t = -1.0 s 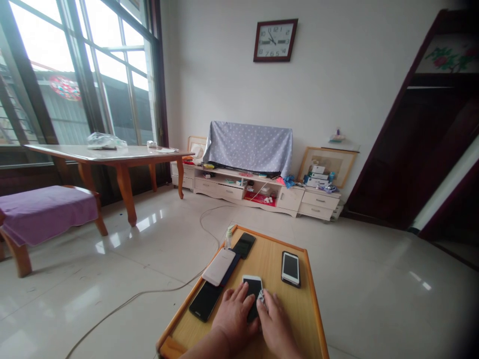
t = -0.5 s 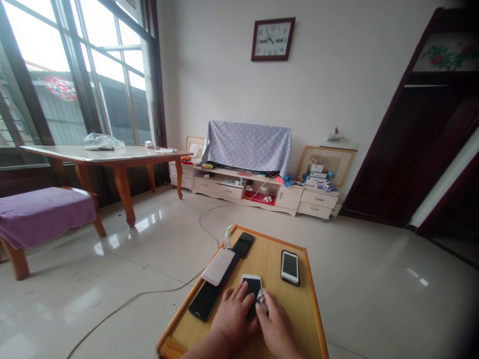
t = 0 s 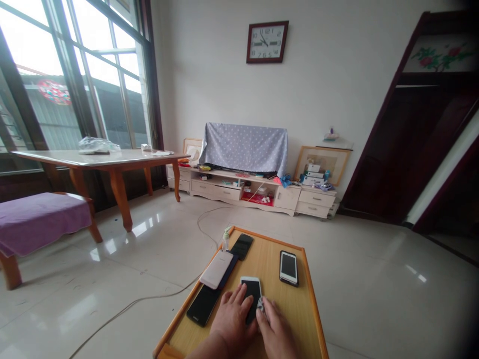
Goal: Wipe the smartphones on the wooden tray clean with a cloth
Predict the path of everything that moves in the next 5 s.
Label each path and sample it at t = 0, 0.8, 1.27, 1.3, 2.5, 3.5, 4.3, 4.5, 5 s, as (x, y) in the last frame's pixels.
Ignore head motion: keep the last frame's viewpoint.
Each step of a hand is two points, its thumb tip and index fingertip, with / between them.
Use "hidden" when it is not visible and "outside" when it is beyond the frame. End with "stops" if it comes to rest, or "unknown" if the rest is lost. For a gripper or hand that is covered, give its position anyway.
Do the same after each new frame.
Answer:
white smartphone with black screen: (250, 298) (249, 298) (252, 299) (252, 299) (257, 307) stops
small white-grey wiping cloth: (260, 303) (262, 312) (274, 332) (276, 331) (278, 306) (276, 307) (272, 301) (266, 288) (270, 300)
right hand: (259, 311)/(261, 299) (261, 332)/(258, 311) (283, 340)/(273, 332) (285, 339)/(275, 332) (282, 327)/(276, 309) (275, 322)/(276, 307) (274, 315)/(274, 300) (268, 300)/(267, 286) (272, 310)/(272, 299)

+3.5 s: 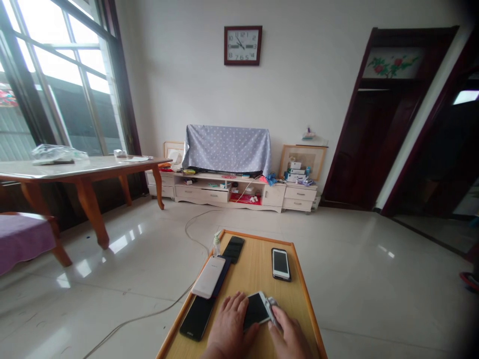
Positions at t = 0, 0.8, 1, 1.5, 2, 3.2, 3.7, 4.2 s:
small white-grey wiping cloth: (272, 306) (267, 302) (261, 289) (266, 300) (270, 306) (274, 320) (266, 317) (271, 330)
left hand: (255, 327)/(252, 300) (256, 327)/(252, 300) (256, 328)/(253, 301) (255, 329)/(252, 301) (256, 332)/(255, 303) (268, 340)/(258, 316) (259, 330)/(253, 302) (256, 321)/(250, 305)
right hand: (272, 322)/(271, 307) (270, 315)/(269, 300) (263, 301)/(262, 287) (268, 310)/(267, 299) (273, 324)/(269, 308) (283, 325)/(275, 325) (274, 336)/(266, 312) (282, 325)/(279, 329)

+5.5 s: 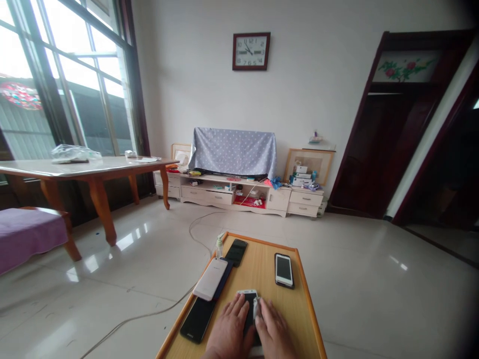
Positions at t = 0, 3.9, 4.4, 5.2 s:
small white-grey wiping cloth: (256, 306) hidden (257, 302) (257, 296)
left hand: (251, 331)/(253, 304) (245, 326)/(250, 304) (243, 325)/(250, 304) (248, 326)/(252, 303)

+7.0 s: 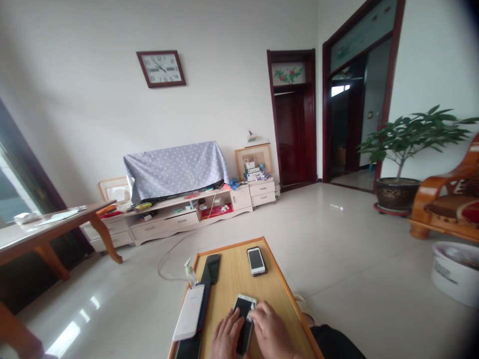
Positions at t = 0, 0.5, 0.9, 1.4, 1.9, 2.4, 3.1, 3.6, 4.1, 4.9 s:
white smartphone with black screen: (242, 320) (240, 325) (238, 331) (235, 331) (238, 328) (239, 329) (240, 325) stops
small white-grey wiping cloth: (251, 313) (250, 317) (251, 322) (243, 311) (248, 301) (247, 307) (244, 313) (249, 301) (243, 306) (230, 318)
left hand: (238, 356)/(244, 321) (239, 352)/(228, 325) outside/(226, 333) (233, 356)/(225, 333) (234, 356)/(226, 334) (233, 358)/(225, 332) (230, 358)/(222, 330) (234, 358)/(222, 332) (234, 357)/(222, 331) (232, 357)/(217, 327)
right hand: (257, 318)/(249, 322) (256, 325)/(251, 325) (261, 329)/(252, 330) (247, 330)/(239, 312) (245, 326)/(241, 310) (239, 341)/(235, 322) (236, 351)/(232, 331) (239, 326)/(237, 313) (232, 337)/(229, 319) (227, 342)/(219, 331)

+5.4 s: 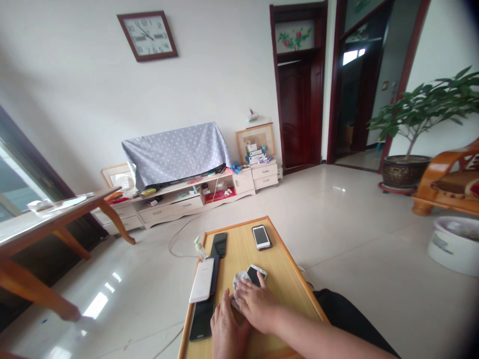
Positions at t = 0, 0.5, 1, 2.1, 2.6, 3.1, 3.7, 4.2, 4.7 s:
small white-grey wiping cloth: (240, 281) (241, 281) (249, 274) (257, 275) (258, 272) (260, 271) (260, 271) (256, 275) (259, 271)
right hand: (238, 299)/(232, 292) (237, 304)/(233, 290) (240, 294)/(236, 283) (250, 294)/(246, 285) (254, 289)/(249, 282) (256, 286)/(250, 281) (255, 290)/(250, 283) (252, 294)/(246, 289) (251, 289)/(250, 278)

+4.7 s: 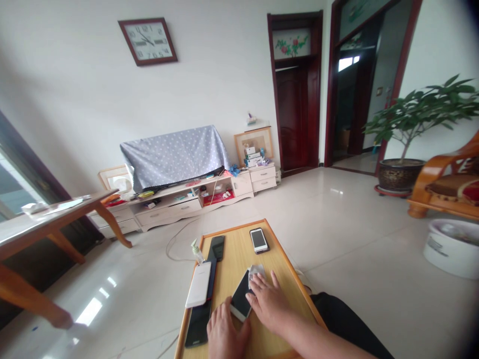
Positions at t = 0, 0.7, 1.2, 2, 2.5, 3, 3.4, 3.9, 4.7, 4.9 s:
small white-grey wiping cloth: (256, 274) (252, 279) (253, 277) (247, 293) (242, 296) (243, 283) (247, 271) (244, 274) (236, 286) (241, 278)
right hand: (248, 293)/(247, 282) (242, 300)/(239, 290) (246, 296)/(242, 287) (247, 321)/(237, 307) (240, 323)/(233, 307) (237, 307)/(233, 295) (241, 287)/(236, 281) (239, 293)/(233, 286) (231, 307)/(227, 294) (236, 297)/(231, 289)

